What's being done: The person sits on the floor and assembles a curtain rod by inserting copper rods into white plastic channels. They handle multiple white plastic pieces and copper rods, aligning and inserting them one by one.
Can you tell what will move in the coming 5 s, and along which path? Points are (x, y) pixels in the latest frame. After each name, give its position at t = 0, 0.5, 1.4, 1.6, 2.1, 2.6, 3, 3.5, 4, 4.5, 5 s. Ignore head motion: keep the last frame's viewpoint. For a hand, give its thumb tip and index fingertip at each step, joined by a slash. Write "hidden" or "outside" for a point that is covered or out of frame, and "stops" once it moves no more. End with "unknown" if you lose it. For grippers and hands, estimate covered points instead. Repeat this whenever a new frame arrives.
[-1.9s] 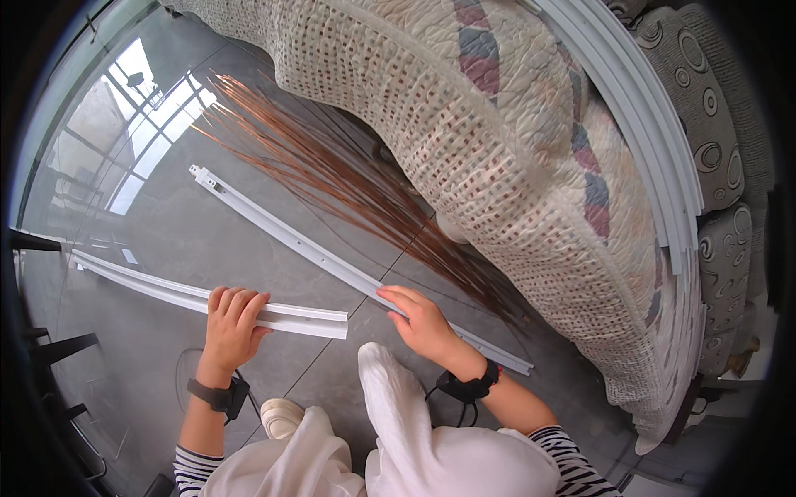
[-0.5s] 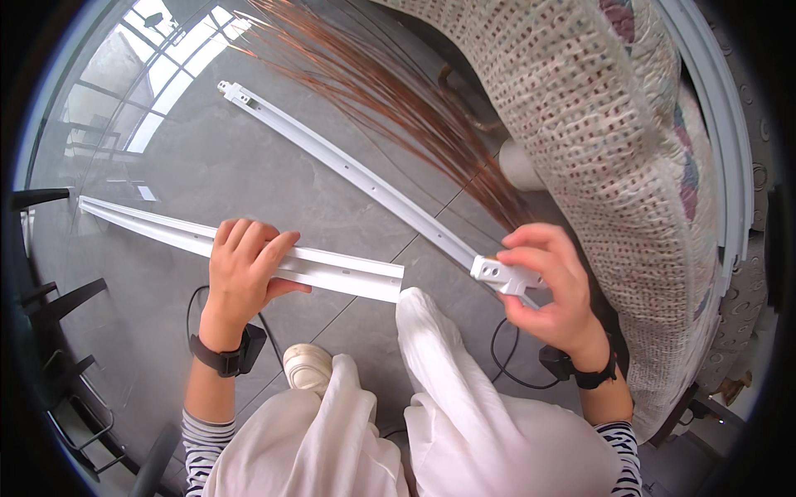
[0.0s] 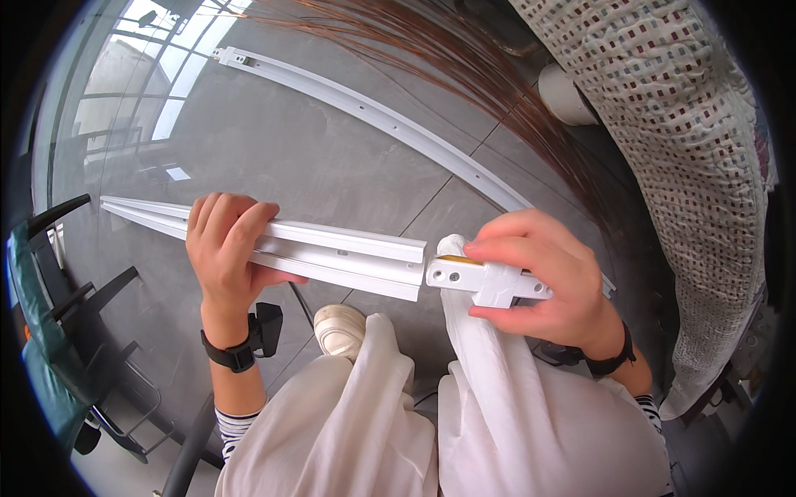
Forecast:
white plastic channel: (243, 239) (263, 240) (264, 246) (263, 249) (262, 250) (259, 246) (260, 236) (266, 246) (262, 240) (261, 237) (256, 230)
white plastic connector: (494, 281) (492, 282) (507, 293) (496, 293) (478, 298) (468, 290) (472, 275) (493, 270) (504, 270) stops
left hand: (319, 281)/(270, 207) (311, 285)/(260, 201) (302, 296)/(246, 204) (304, 298)/(250, 208) (304, 299)/(254, 212) (300, 295)/(254, 210) (301, 290)/(251, 201) (306, 295)/(258, 207) (298, 290)/(249, 201) (296, 288)/(246, 199) (289, 281)/(237, 192)
right hand: (478, 301)/(471, 245) (478, 319)/(471, 251) (488, 323)/(481, 257) (482, 324)/(472, 261) (464, 324)/(453, 271) (452, 315)/(443, 264) (451, 307)/(453, 227) (481, 305)/(479, 235) (489, 304)/(492, 235) (475, 303)/(488, 229) (477, 301)/(491, 220)

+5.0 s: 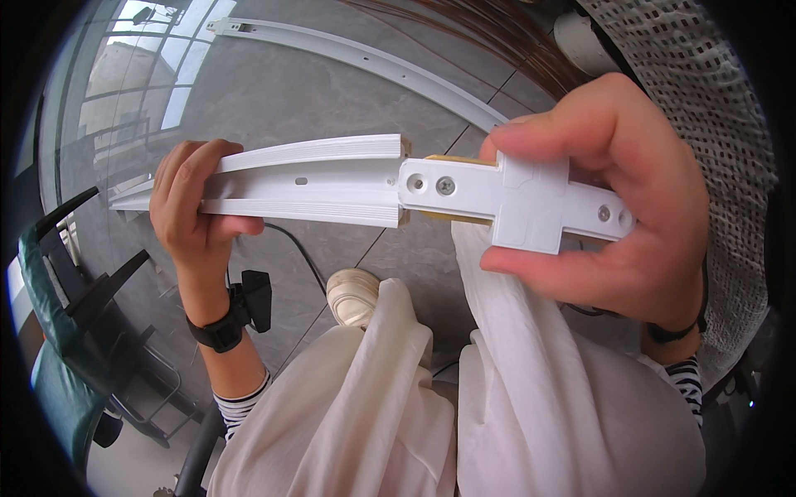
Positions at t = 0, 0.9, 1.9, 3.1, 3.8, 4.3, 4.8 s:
white plastic channel: (246, 184) (249, 196) (256, 197) (269, 181) (209, 180) (230, 163) (340, 108)
white plastic connector: (530, 203) (498, 226) (476, 210) (515, 187) hidden hidden hidden
left hand: (283, 237)/(226, 146) (291, 250)/(238, 157) (328, 240)/(282, 164) (330, 216)/(286, 148) (353, 188)/(309, 144) (419, 169)/(396, 120) (270, 147)/(227, 116)
right hand: (503, 251)/(516, 137) (487, 260)/(479, 172) (627, 106)/(532, 88) (553, 174)/(562, 209) unknown

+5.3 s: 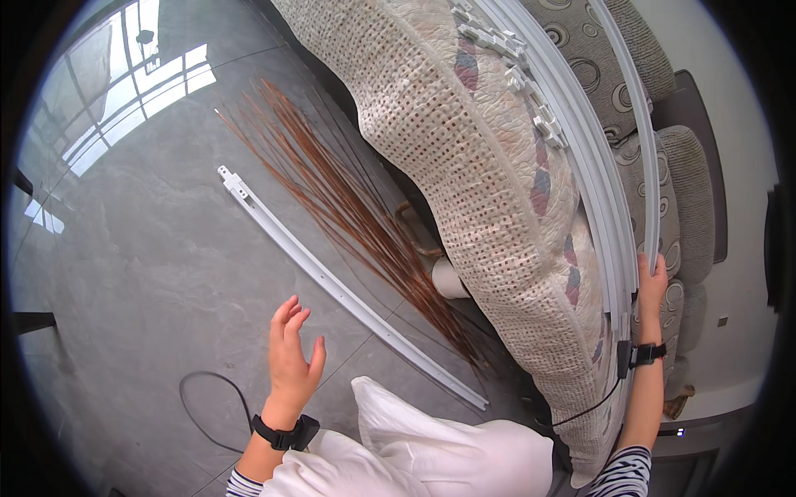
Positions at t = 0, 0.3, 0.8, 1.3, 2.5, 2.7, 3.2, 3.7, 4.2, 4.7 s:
white plastic channel: (644, 118) (598, 100) (605, 160) (621, 224) hidden hidden hidden hidden hidden hidden
white plastic channel: (342, 296) (342, 296) (342, 296) (350, 322) (342, 336) (346, 315) (334, 362) (370, 403) (350, 373) (358, 346)
white plastic connector: (231, 181) (231, 181) (231, 181) (216, 195) (229, 209) (221, 191) (223, 260) (184, 264) hidden hidden
left hand: (316, 340)/(306, 312) (308, 347)/(298, 321) (316, 314)/(330, 288) (314, 305)/(329, 288) (302, 309)/(316, 292) (303, 290)/(319, 272) (312, 356)/(326, 334) (206, 269)/(202, 255) (524, 31)/(523, 26) (425, 119)/(433, 96)
right hand: (638, 256)/(641, 257) (634, 219)/(641, 221) (626, 227)/(629, 221) (608, 259)/(619, 241) (433, 392)/(440, 376) (436, 372)/(442, 358) (413, 407)/(417, 396) (436, 428)/(443, 419) (413, 430)/(424, 420) (417, 402)/(428, 392)

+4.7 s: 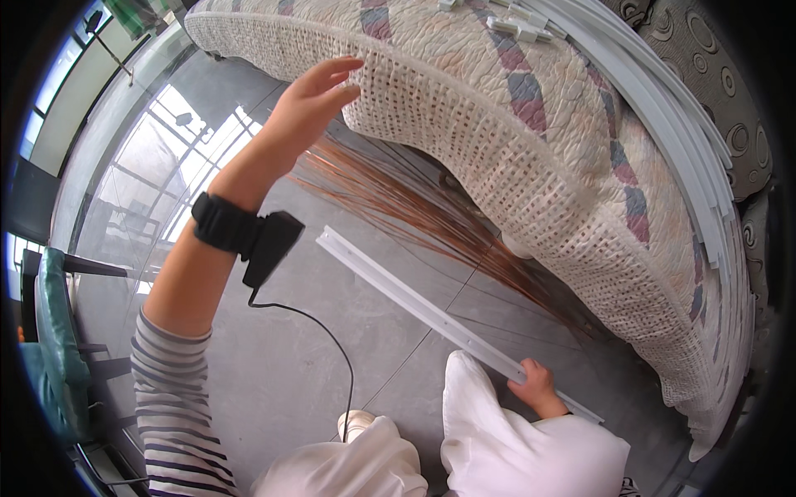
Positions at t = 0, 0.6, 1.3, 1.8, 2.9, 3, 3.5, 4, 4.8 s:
white plastic channel: (448, 327) (342, 286) (347, 275) (346, 262) (309, 277) (310, 280) (290, 277) (268, 278) (300, 276)
thin copper rod: hidden hidden hidden (476, 316) (500, 339) (500, 339) (491, 357) (511, 378) (448, 320)
left hand: (354, 94)/(360, 67) (346, 287)/(355, 280) (346, 279)/(359, 268) (326, 260)/(339, 246) (317, 281)/(325, 273) (320, 284)/(329, 276) (299, 280)/(306, 273) (272, 284)/(280, 273) (285, 274)/(297, 262)
right hand: (509, 380)/(520, 368) (458, 367)/(462, 345) (496, 296)/(496, 288) (494, 315)/(496, 314) (453, 357)/(461, 321) (442, 356)/(450, 321) (520, 370)/(518, 373) (540, 379)/(543, 374) (445, 338)/(442, 336)

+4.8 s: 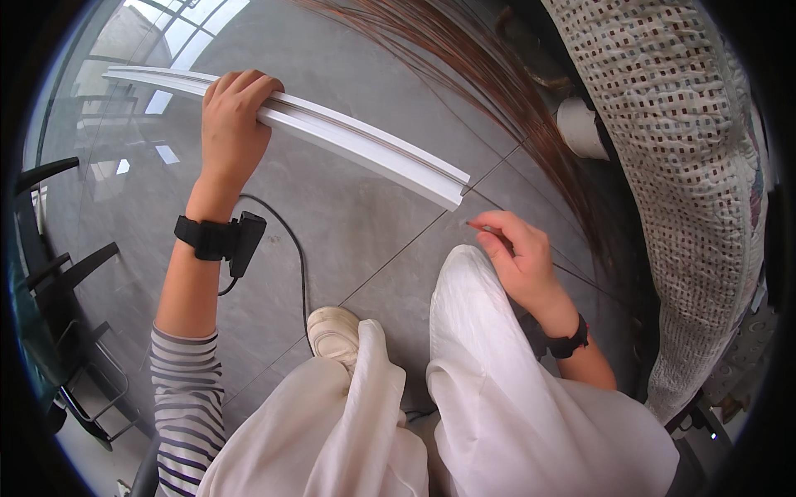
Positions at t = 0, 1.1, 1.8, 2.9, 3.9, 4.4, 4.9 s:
white plastic channel: (276, 109) (295, 112) (297, 111) (305, 134) (300, 153) (300, 150) (299, 157)
thin copper rod: (500, 207) (386, 136) (388, 134) (387, 161) (383, 180) (379, 178) (380, 187)
left hand: (254, 109)/(274, 90) (252, 101)/(270, 83) (255, 99)/(273, 83) (336, 158)/(365, 144) (332, 177)/(357, 163) (332, 174)/(356, 162) (329, 182)/(353, 169)
right hand: (482, 231)/(478, 227) (512, 209)/(490, 188) (515, 200)/(493, 188) (499, 214)/(483, 212) (486, 225)/(473, 225) (486, 223)/(471, 226) (475, 228)/(465, 230)

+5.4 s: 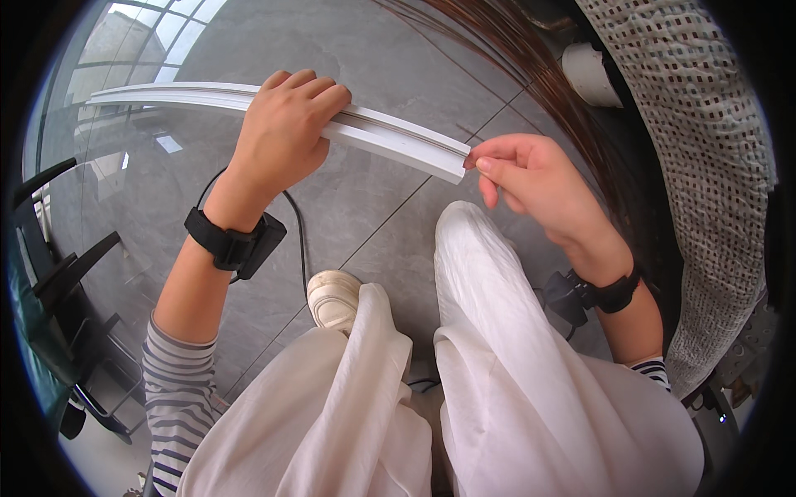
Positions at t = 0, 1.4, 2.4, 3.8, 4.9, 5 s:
white plastic channel: (280, 104) (278, 122) (273, 121) (348, 143) (459, 217) (462, 218)
left hand: (311, 125)/(335, 110) (308, 137)/(331, 121) (301, 134)/(326, 115) (305, 145)/(298, 127) (289, 160)/(290, 148) (296, 162)/(293, 156)
right hand: (481, 162)/(462, 167) (469, 159)/(459, 166) (472, 157)/(461, 163) (582, 242)/(585, 223) (544, 282)/(554, 268) (546, 285)/(555, 271)

